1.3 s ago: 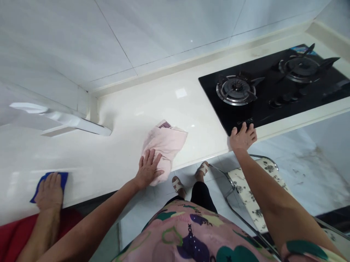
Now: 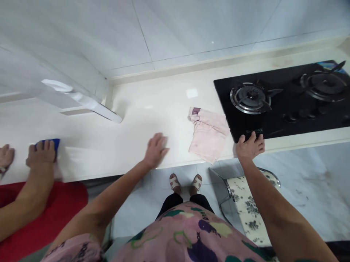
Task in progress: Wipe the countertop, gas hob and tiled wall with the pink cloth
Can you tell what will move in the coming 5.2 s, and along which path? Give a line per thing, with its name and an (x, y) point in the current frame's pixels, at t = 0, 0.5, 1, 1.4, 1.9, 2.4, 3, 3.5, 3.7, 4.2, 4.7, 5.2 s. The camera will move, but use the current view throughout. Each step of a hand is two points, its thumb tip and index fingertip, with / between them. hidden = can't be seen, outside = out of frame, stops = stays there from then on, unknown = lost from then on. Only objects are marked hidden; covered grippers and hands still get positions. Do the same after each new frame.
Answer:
pink cloth: (209, 134) (208, 132) (202, 133) (218, 130) (205, 133) (208, 136) (208, 135) (209, 134) (208, 134) (213, 133) (208, 135) (206, 133)
left hand: (168, 148)/(166, 137) (144, 150)/(139, 142) stops
right hand: (243, 137)/(251, 133) (210, 156)/(207, 152) (187, 161)/(188, 159) (222, 157)/(222, 156) (202, 162)/(204, 161) (196, 162)/(199, 162) (201, 160)/(204, 161) (198, 155)/(201, 155) (201, 155)/(202, 152) (214, 161)/(214, 158) (186, 162)/(189, 164) (198, 161)/(200, 161)

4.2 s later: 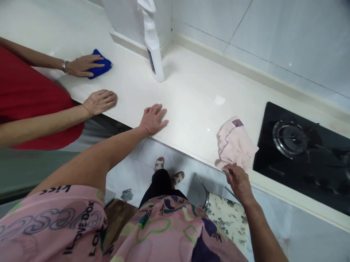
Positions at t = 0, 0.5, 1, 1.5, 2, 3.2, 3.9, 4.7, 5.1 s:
pink cloth: (236, 146) (230, 145) (229, 142) (241, 149) (208, 139) (205, 143) (225, 150) (221, 147) (221, 146)
right hand: (226, 171)/(224, 168) (197, 155)/(197, 158) (210, 161)/(209, 162) (232, 169)/(233, 167) (182, 150)/(181, 147) (188, 154)/(186, 151) (217, 168)/(214, 165) (212, 161)/(210, 163) (210, 159)/(208, 162)

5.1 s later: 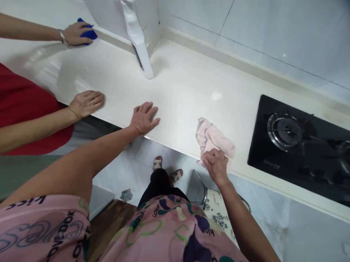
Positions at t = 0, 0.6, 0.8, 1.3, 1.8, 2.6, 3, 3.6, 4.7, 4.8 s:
pink cloth: (215, 143) (215, 142) (215, 143) (209, 141) (227, 150) (219, 144) (240, 157) (197, 136) (238, 163) (226, 157)
right hand: (204, 157)/(203, 160) (206, 158)/(205, 161) (203, 157)/(202, 159) (200, 161)/(197, 156) (226, 169)/(223, 168) (215, 166)/(212, 163) (241, 176)/(238, 175) (165, 144)/(164, 143) (236, 166)/(249, 157) (223, 161)/(232, 149)

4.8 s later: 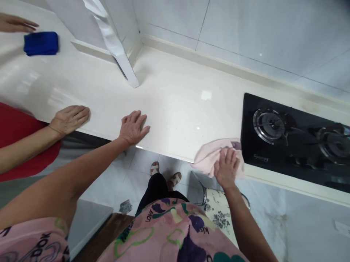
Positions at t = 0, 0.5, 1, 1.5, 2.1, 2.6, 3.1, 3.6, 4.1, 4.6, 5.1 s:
pink cloth: (219, 157) (165, 136) (219, 125) (215, 148) (175, 137) (222, 148) (195, 144) (167, 140) (176, 142) (178, 152) (104, 133)
left hand: (148, 127)/(146, 117) (146, 126)/(145, 115) (147, 126)/(146, 115) (147, 127)/(145, 117) (148, 126)/(146, 116) (147, 126)/(146, 116) (147, 127)/(145, 117) (147, 127)/(145, 117) (188, 161)/(185, 141) (175, 160)/(184, 153) (109, 145)/(111, 130)
right hand: (217, 161)/(224, 149) (161, 136)/(161, 124) (224, 128)/(232, 119) (202, 161)/(217, 152) (160, 147)/(161, 135) (220, 158)/(223, 148) (180, 154)/(184, 142) (190, 145)/(189, 137) (224, 148)/(227, 140) stops

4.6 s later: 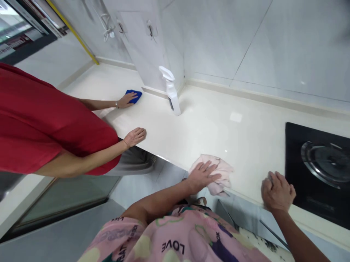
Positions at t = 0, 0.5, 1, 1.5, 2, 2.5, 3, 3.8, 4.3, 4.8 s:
pink cloth: (212, 173) (154, 147) (221, 185) (197, 175) (163, 156) (167, 148) (217, 148) (174, 141) (239, 171) (189, 154)
left hand: (209, 181)/(218, 176) (155, 157)/(158, 145) (219, 193)/(229, 192) (194, 177)/(198, 174) (162, 164)/(164, 150) (174, 151)/(172, 137) (233, 155)/(228, 137) (182, 136)/(174, 126) (249, 196)/(253, 173) (191, 168)/(194, 152)

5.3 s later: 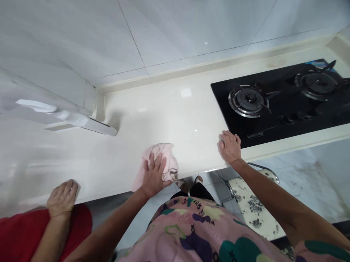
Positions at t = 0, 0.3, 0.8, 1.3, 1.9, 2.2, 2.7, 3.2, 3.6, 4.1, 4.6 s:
pink cloth: (157, 166) (188, 155) (188, 139) (189, 145) (199, 141) (191, 148) (168, 156) (201, 143) (184, 151) (162, 157) (197, 145)
left hand: (171, 179)/(165, 158) (204, 174)/(199, 149) (199, 137)/(193, 121) (194, 170)/(196, 156) (215, 162)/(215, 148) (194, 169)/(194, 154) (169, 176)/(170, 159) (218, 161)/(217, 145) (185, 174)/(184, 157) (165, 175)/(160, 157) (205, 169)/(204, 145)

